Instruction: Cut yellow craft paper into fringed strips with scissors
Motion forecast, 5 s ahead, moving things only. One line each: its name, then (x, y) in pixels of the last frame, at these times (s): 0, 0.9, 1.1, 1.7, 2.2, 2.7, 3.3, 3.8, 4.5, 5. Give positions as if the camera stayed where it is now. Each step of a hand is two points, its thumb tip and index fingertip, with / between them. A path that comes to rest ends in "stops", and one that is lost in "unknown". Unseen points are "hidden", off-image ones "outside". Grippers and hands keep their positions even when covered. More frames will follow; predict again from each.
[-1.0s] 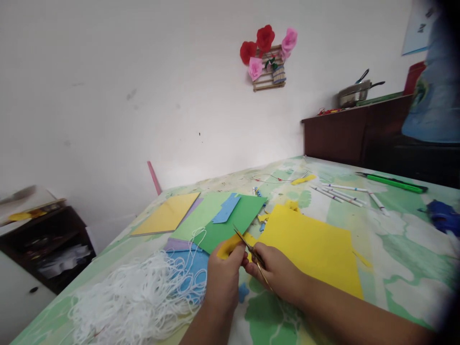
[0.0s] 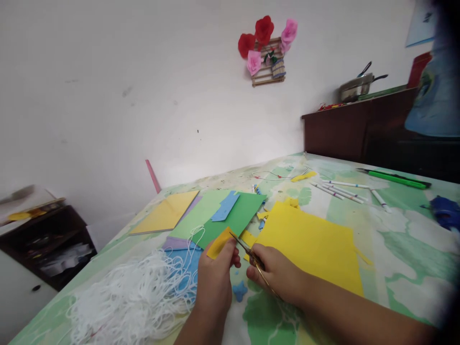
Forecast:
left hand: (234, 239)/(233, 244) (240, 240)/(238, 250) (240, 239)/(238, 250) (239, 240)/(238, 250) (235, 238)/(234, 243) (239, 239)/(239, 245) (241, 240)/(239, 247) (239, 239)/(238, 248) (235, 239)/(233, 252) (238, 240)/(234, 253)

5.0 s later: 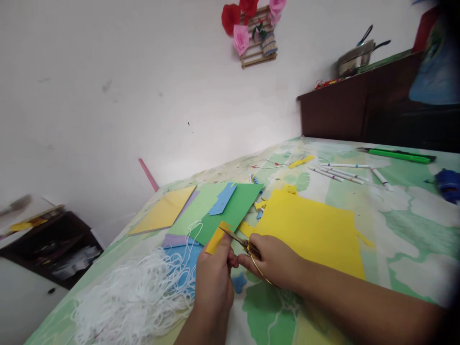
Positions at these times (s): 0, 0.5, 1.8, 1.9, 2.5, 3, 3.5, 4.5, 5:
left hand: (232, 233)/(229, 247) (230, 232)/(228, 237) (233, 234)/(230, 243) (233, 234)/(230, 243) (232, 234)/(228, 245) stops

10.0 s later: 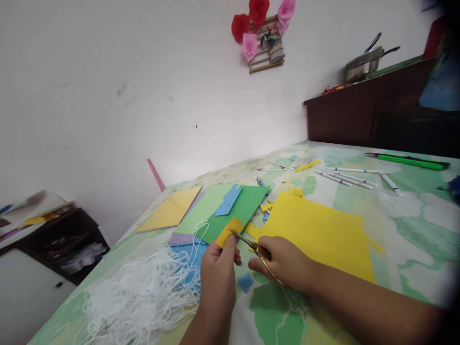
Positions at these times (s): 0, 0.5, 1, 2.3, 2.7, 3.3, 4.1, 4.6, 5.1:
right hand: (248, 263)/(265, 260) (248, 264)/(264, 261) (248, 264)/(263, 261) (248, 264)/(264, 262) (249, 265)/(264, 262) (249, 269)/(263, 264) (249, 265)/(263, 263) (250, 272)/(264, 264) (250, 273)/(264, 264)

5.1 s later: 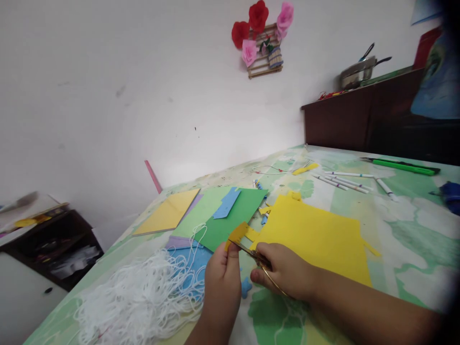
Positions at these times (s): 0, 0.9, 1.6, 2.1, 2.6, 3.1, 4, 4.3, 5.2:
gold-handled scissors: (258, 258) (259, 256) (257, 257) (258, 257) (259, 258) (264, 241) stops
small yellow paper strip: (237, 235) (239, 235) (237, 236) (237, 236) (241, 234) (247, 236) (249, 241) (246, 239) (230, 227)
left hand: (236, 243)/(243, 253) (238, 240)/(244, 254) (234, 242)/(240, 256) (235, 244)/(240, 257) (240, 241)/(244, 259) (246, 244)/(250, 264) (246, 237)/(256, 236) (246, 241)/(249, 245) (233, 235)/(234, 239)
right hand: (249, 277)/(262, 268) (250, 274)/(263, 268) (247, 276)/(264, 270) (249, 277)/(264, 271) (250, 273)/(263, 270) (253, 250)/(258, 256) (254, 255)/(257, 271) (258, 254)/(258, 268) (254, 259)/(271, 255)

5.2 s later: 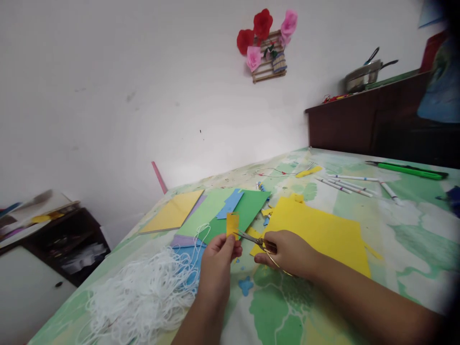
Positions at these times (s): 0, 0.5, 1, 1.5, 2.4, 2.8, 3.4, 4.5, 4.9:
gold-handled scissors: (264, 244) (262, 249) (262, 250) stops
small yellow paper strip: (233, 226) (240, 231) (240, 231) (235, 239) (242, 235) (243, 234) (241, 236) (242, 234) (234, 229)
left hand: (235, 234)/(236, 238) (240, 239)/(241, 247) (239, 238)/(241, 245) (235, 238)/(238, 244) (235, 242)/(237, 253) (237, 243)/(238, 254) (236, 242)/(238, 254) (236, 242)/(237, 254) (231, 236)/(234, 248)
right hand: (256, 258)/(272, 255) (256, 268)/(272, 260) (255, 268)/(270, 262) (256, 269)/(271, 264) (257, 273)/(270, 265) (257, 271)/(270, 265) (256, 272)/(271, 264) (257, 276)/(271, 266) (257, 271)/(269, 263)

